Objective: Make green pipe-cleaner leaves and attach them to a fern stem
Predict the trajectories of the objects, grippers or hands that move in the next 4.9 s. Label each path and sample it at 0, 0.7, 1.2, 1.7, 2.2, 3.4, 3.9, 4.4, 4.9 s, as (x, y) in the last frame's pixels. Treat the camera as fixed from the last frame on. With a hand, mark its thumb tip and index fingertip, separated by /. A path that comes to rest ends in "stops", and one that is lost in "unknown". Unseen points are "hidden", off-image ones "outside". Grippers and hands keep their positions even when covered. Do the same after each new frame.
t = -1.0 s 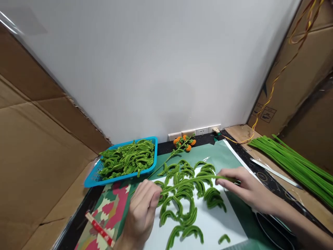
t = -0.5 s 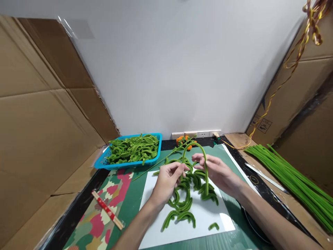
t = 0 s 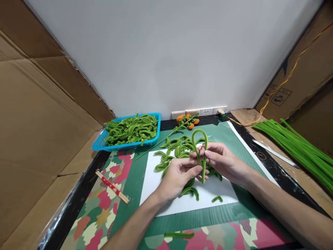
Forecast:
green pipe cleaner: (201, 154) (203, 162) (206, 166) (209, 169) (212, 177) (214, 182) (211, 177) (211, 178) (213, 184)
left hand: (207, 167)/(207, 172) (214, 182)/(212, 183) (219, 186)/(217, 188) (223, 192)/(222, 191) (224, 192)/(224, 195) (228, 205)/(226, 210) (221, 195)/(220, 201) (220, 201)/(217, 205) (226, 213)/(223, 214)
right hand: (206, 153)/(202, 155) (204, 153)/(203, 158) (203, 154)/(198, 160) (207, 157)/(201, 162) (205, 157)/(199, 157) (209, 152)/(204, 154) (210, 145)/(204, 141) (215, 140)/(205, 144) (211, 148)/(204, 148)

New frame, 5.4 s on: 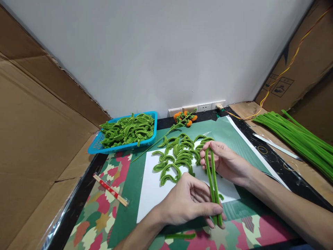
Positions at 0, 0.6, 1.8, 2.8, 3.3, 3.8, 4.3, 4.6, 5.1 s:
left hand: (228, 216)/(225, 216) (229, 225)/(226, 216) (223, 195)/(227, 200) (228, 203)/(225, 204) (229, 213)/(226, 210) (229, 215)/(227, 212) (227, 214)/(224, 208) (227, 210)/(225, 207) (215, 183)/(221, 191)
right hand: (209, 144)/(203, 149) (210, 146)/(206, 150) (205, 147)/(206, 150) (208, 147)/(205, 151) (206, 148)/(205, 152) (205, 146)/(199, 156) (203, 149)/(203, 152) (203, 147)/(204, 149) (201, 149)/(195, 153)

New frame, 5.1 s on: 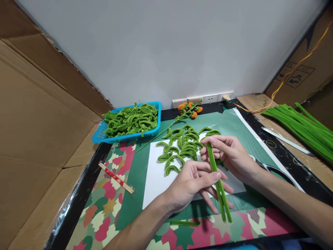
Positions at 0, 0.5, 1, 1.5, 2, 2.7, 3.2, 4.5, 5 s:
green pipe cleaner: (217, 181) (186, 149) (195, 146) (196, 148) (198, 150) (198, 153) (197, 155) (203, 160) (203, 161)
left hand: (222, 174)/(228, 182) (193, 147)/(194, 146) (184, 140)/(190, 147) (191, 145)/(190, 148) (193, 147)/(193, 150) (193, 146)/(192, 155) (197, 149)/(194, 158) (206, 159)/(202, 162) (206, 161)/(204, 166)
right hand: (208, 140)/(201, 143) (202, 157)/(201, 152) (209, 145)/(209, 145) (208, 150)/(207, 149) (209, 152)/(206, 151) (213, 154)/(207, 157) (206, 157)/(205, 160) (212, 158)/(210, 164) (209, 162)/(209, 171)

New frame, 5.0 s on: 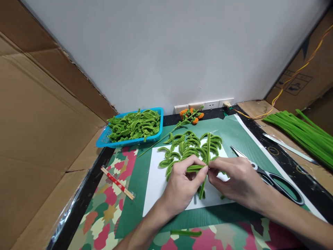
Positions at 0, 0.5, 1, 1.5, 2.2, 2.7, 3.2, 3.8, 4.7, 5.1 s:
green pipe cleaner: (205, 167) (201, 161) (201, 163) (199, 163) (199, 160) (202, 166) (207, 166) (208, 158) (209, 155) (208, 152)
left hand: (208, 167)/(206, 172) (204, 159)/(200, 162) (206, 165)/(199, 166) (203, 163)/(202, 166) (199, 160)/(200, 162) (204, 165)/(202, 168) (202, 171)/(208, 172) (201, 156)/(200, 160) (195, 153)/(193, 153) (199, 157)/(198, 160)
right hand: (210, 168)/(211, 178) (211, 162)/(205, 162) (210, 164)/(206, 165) (212, 166)/(204, 168) (208, 159)/(207, 161) (215, 171)/(206, 169) (204, 166)/(210, 173) (208, 160)/(212, 167) (207, 158)/(210, 164) (212, 152)/(209, 154)

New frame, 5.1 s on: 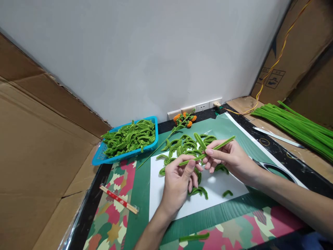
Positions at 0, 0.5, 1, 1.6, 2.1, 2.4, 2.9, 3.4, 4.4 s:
green pipe cleaner: (204, 153) (201, 169) (202, 161) (206, 160) (202, 162) (200, 161) (195, 158) (193, 160) (193, 166)
left hand: (197, 159)/(197, 163) (198, 159)/(194, 164) (205, 164)/(204, 174) (207, 167)/(208, 180) (204, 165)/(205, 179) (202, 165)/(207, 181) (198, 163)/(203, 168) (193, 159)/(195, 162) (195, 160)/(198, 167)
right hand: (207, 153)/(205, 156) (196, 175)/(201, 180) (201, 171)/(208, 171) (203, 162)/(208, 163) (205, 159)/(207, 158) (204, 164)/(201, 157) (205, 157)/(201, 161) (211, 147)/(203, 149) (199, 167)/(198, 162)

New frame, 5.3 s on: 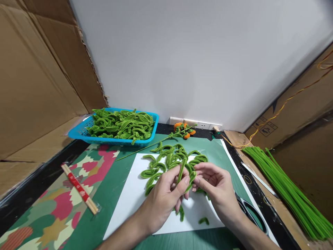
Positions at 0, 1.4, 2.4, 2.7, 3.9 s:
green pipe cleaner: (186, 178) (186, 175) (185, 182) (186, 188) (184, 184)
left hand: (191, 175)/(189, 187) (194, 174)/(191, 181) (199, 184)/(196, 185) (202, 190)/(197, 195) (195, 181)/(188, 188)
right hand: (193, 181)/(193, 170) (195, 179)/(192, 172) (210, 183)/(196, 174) (210, 185)/(194, 176) (200, 184)/(198, 186)

